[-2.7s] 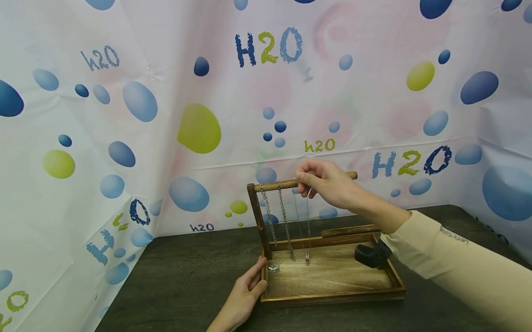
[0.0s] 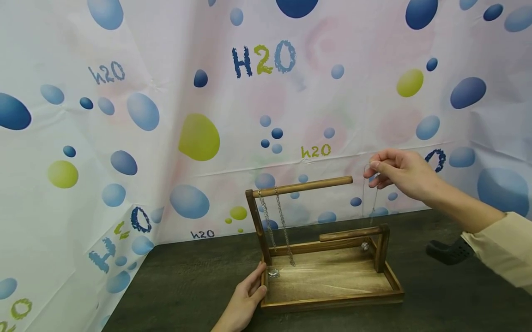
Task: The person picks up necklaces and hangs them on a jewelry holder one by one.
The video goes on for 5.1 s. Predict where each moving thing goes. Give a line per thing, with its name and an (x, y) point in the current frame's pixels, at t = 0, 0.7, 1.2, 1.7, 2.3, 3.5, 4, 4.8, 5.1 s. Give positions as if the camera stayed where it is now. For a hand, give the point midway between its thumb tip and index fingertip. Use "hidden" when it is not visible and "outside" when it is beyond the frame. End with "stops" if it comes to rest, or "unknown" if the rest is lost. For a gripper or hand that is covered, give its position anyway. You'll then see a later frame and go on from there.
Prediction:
thin silver necklace with ring pendant: (368, 210) (364, 207) (353, 209) (351, 210) (336, 211) (314, 215) (308, 217) (302, 217) (298, 216)
right hand: (371, 166) (367, 164) (357, 164) (352, 165) (339, 169) (317, 176) (308, 177) (300, 180) (299, 182)

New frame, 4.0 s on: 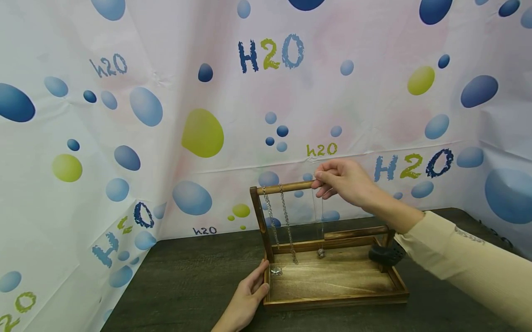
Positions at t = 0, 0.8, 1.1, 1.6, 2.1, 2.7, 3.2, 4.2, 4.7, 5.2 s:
thin silver necklace with ring pendant: (320, 219) (314, 219) (310, 219) (311, 221) (309, 222) (307, 223) (306, 216) stops
right hand: (315, 176) (306, 179) (305, 181) (304, 187) (302, 191) (302, 193) (307, 190) (283, 233) (276, 261) (270, 275)

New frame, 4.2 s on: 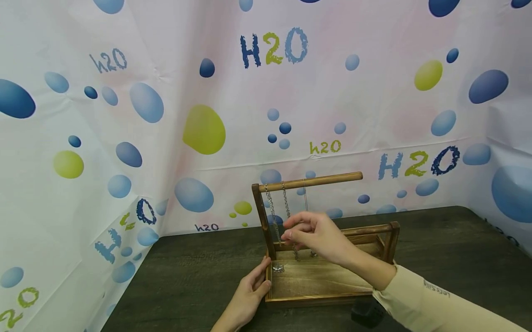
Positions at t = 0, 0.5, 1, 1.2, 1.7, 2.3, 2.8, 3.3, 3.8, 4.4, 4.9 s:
right hand: (285, 232) (278, 259) (272, 273) (270, 275) (270, 274) (270, 275) (273, 273) (276, 270) stops

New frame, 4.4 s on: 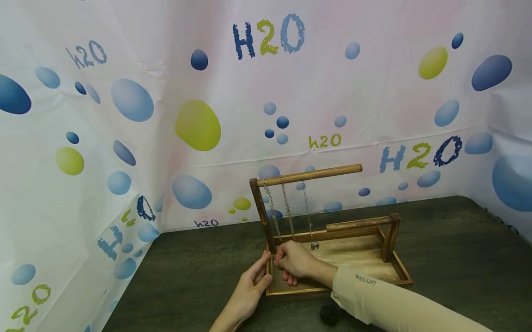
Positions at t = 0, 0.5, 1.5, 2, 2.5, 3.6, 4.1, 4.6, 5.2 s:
fine silver chain necklace: (276, 264) (276, 262) (276, 262) (276, 259) (274, 256) (277, 232) (275, 226) (275, 225) (283, 219)
right hand: (275, 267) (275, 264) (272, 256) (272, 249) (267, 241) (266, 205) (264, 198) (263, 196) (271, 190)

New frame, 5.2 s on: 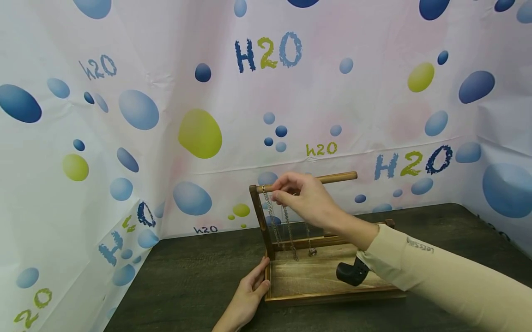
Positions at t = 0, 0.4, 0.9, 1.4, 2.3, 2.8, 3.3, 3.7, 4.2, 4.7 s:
fine silver chain necklace: (283, 222) (293, 221) (305, 218) (315, 217) (343, 208) (363, 204) (374, 196) (369, 196) (353, 202) (342, 204)
right hand: (271, 194) (282, 192) (297, 192) (310, 188) (340, 180) (362, 174) (377, 163) (370, 160) (354, 162) (341, 165)

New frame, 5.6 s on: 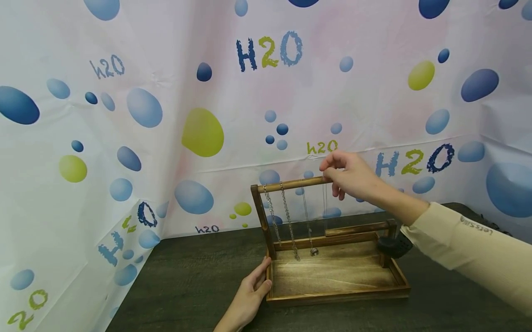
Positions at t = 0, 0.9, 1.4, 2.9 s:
right hand: (323, 171) (319, 186) (323, 196) (332, 201)

